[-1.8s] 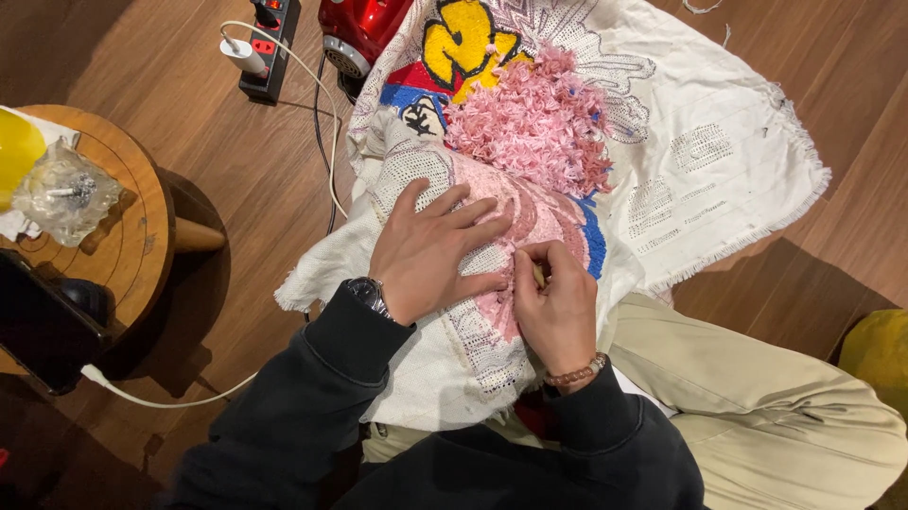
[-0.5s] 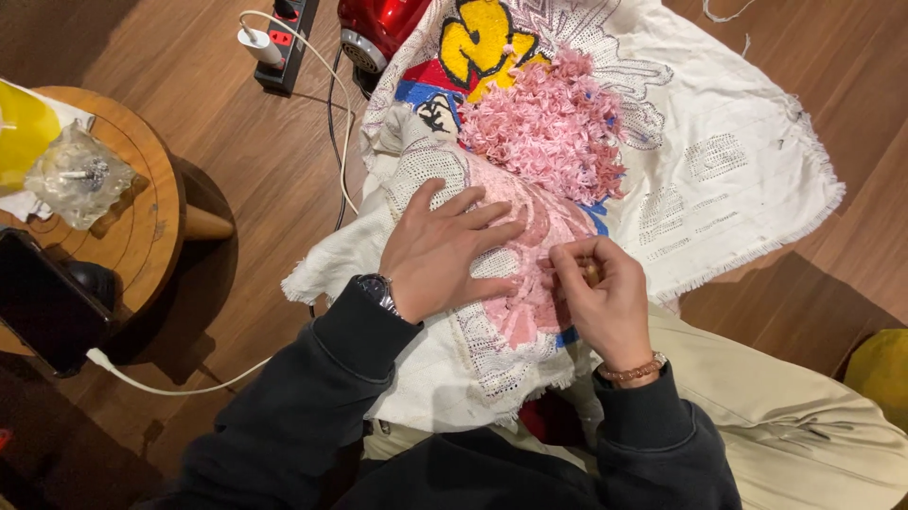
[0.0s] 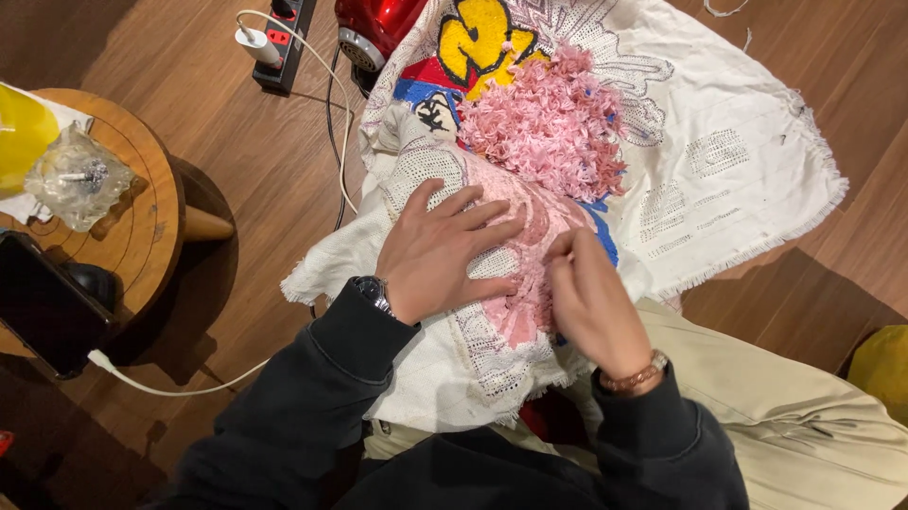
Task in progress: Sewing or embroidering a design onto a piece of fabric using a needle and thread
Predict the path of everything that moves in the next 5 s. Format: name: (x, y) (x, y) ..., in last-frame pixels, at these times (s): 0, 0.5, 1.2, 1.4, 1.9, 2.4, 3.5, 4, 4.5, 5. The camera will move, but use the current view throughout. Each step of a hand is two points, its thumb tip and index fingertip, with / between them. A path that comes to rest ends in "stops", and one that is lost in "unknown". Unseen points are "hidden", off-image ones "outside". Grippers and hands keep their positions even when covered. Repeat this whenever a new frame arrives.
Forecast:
embroidery needle tool: (571, 279) (555, 290) (552, 294) (552, 292) (558, 291) (555, 290) (560, 283) (564, 288) (554, 291) (552, 287)
left hand: (519, 292)/(520, 227) (517, 291)/(520, 228) (515, 289)/(519, 225) (514, 290)/(518, 226) (520, 292)/(520, 226) (519, 289)/(519, 227) (512, 292)/(515, 235) (516, 257)/(512, 258) (511, 213)/(518, 183) (506, 254)/(518, 242)
right hand: (564, 257)/(551, 258) (533, 283)/(535, 279) (531, 283)/(530, 280) (532, 279)/(528, 276) (535, 277)/(534, 274) (533, 278)/(530, 274) (539, 265)/(538, 265) (540, 275)/(537, 273) (530, 278)/(528, 275) (528, 274)/(528, 269)

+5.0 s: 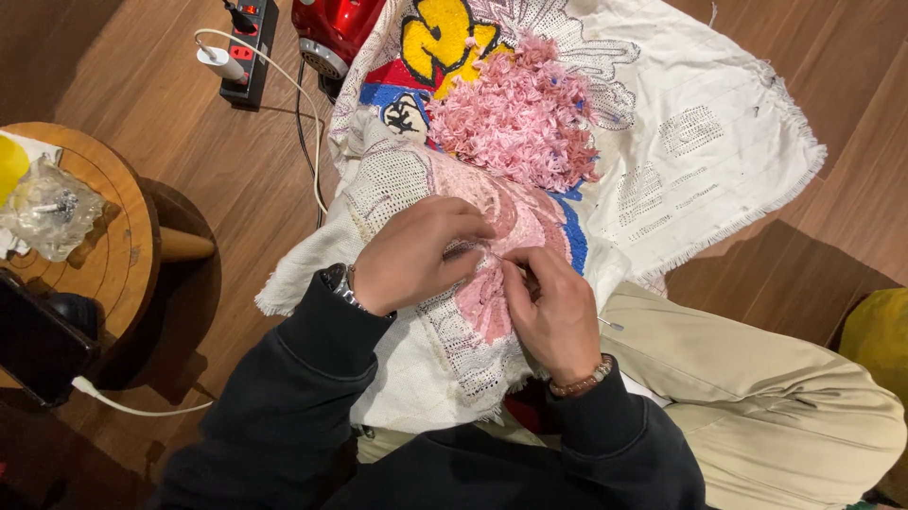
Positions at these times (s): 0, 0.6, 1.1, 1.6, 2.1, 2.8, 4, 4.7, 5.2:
left hand: (478, 251)/(491, 238) (485, 230)/(482, 228) (495, 264)/(480, 220) stops

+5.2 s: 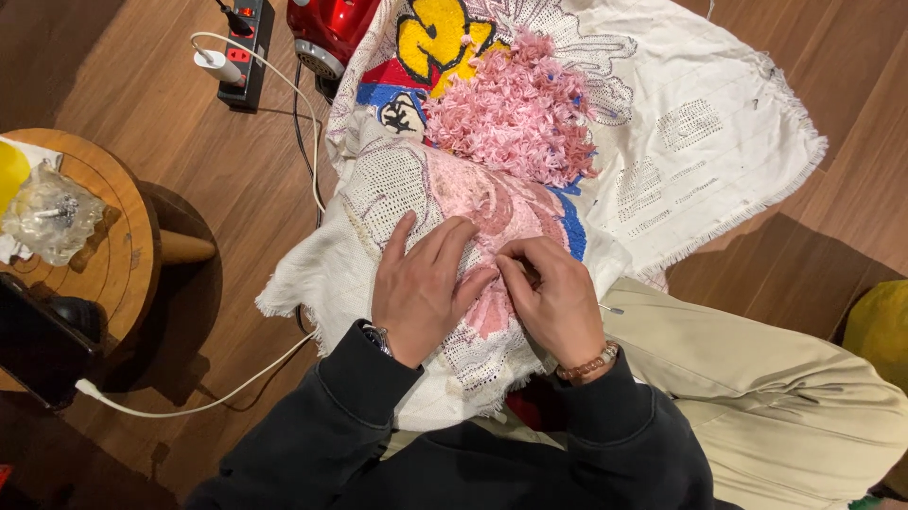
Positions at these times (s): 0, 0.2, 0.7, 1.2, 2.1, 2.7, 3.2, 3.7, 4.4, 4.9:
embroidery needle tool: (529, 271) (524, 268) (519, 261) (510, 254) (519, 245) (524, 259) stops
left hand: (495, 271)/(474, 226) (496, 271)/(475, 226) (490, 273)/(476, 228) (490, 274)/(475, 229) (497, 276)/(472, 236) (492, 270)/(461, 257) (489, 270)/(469, 263) (489, 270)/(466, 268) (474, 257)/(467, 237) (455, 231)/(451, 236)
right hand: (500, 264)/(500, 263) (497, 261)/(496, 259) (490, 258)/(496, 252) (488, 255)/(492, 256) (490, 247)/(493, 239) (505, 258)/(498, 245) stops

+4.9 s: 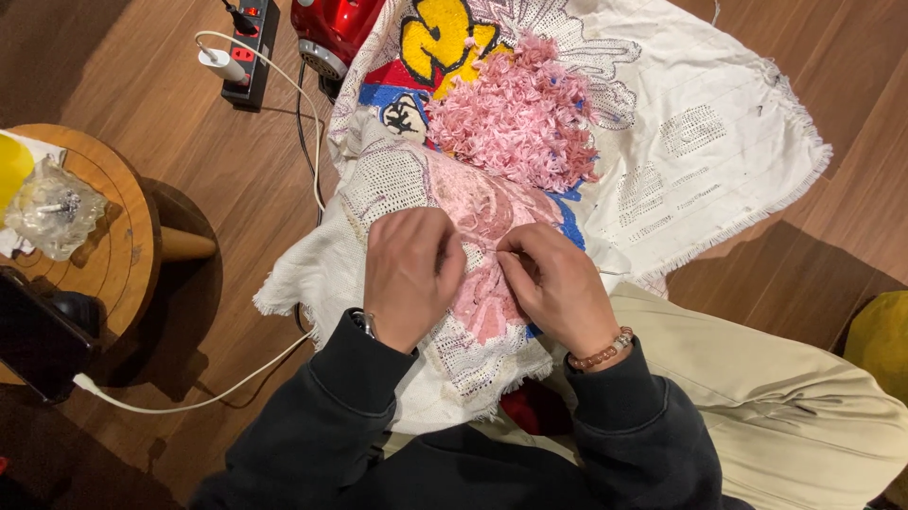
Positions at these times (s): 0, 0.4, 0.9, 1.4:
left hand: (459, 236)/(454, 241) (473, 260)/(461, 210) (475, 263)/(473, 218) (475, 261)/(470, 218)

